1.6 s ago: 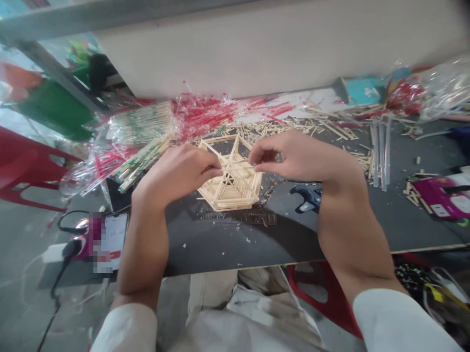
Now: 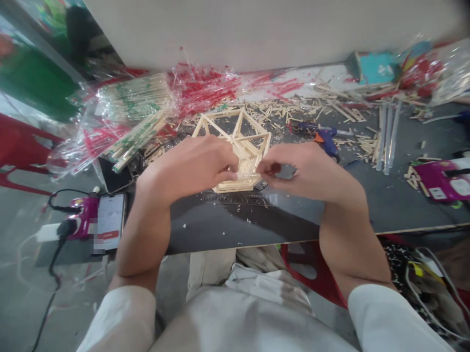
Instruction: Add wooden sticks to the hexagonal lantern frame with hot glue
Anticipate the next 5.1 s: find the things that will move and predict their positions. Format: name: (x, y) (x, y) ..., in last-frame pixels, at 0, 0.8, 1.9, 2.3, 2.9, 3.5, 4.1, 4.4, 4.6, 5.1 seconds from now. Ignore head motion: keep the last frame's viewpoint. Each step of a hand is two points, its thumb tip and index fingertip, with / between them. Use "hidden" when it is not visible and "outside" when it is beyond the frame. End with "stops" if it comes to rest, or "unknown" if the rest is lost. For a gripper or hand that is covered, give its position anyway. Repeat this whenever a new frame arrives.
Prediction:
short wooden stick: (245, 177) (247, 176) (262, 152) (247, 169) (231, 182) (183, 182) (189, 187) (193, 190) stops
left hand: (233, 173)/(223, 182) (230, 176)/(223, 185) (249, 160)/(232, 173) (236, 184)/(230, 185) (231, 191)/(231, 188) (183, 188)/(181, 187) (190, 191)/(184, 185) (179, 165)/(181, 162) (202, 137)/(198, 137) (217, 136)/(220, 131)
right hand: (262, 176)/(260, 181) (261, 180)/(263, 181) (276, 147)/(276, 151) (258, 167)/(262, 171) (301, 139)/(293, 146) (269, 138)/(273, 145) (267, 149)/(265, 146) (267, 148)/(263, 148) stops

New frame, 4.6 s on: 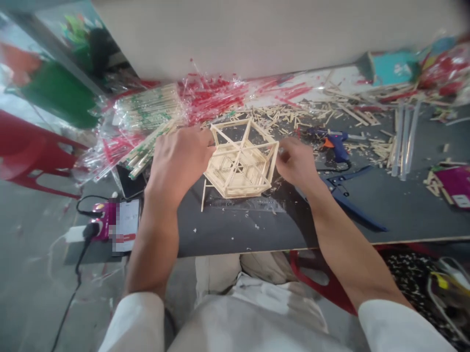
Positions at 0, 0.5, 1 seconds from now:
left hand: (212, 147)/(208, 146) (227, 144)/(229, 139) (221, 129)/(224, 132)

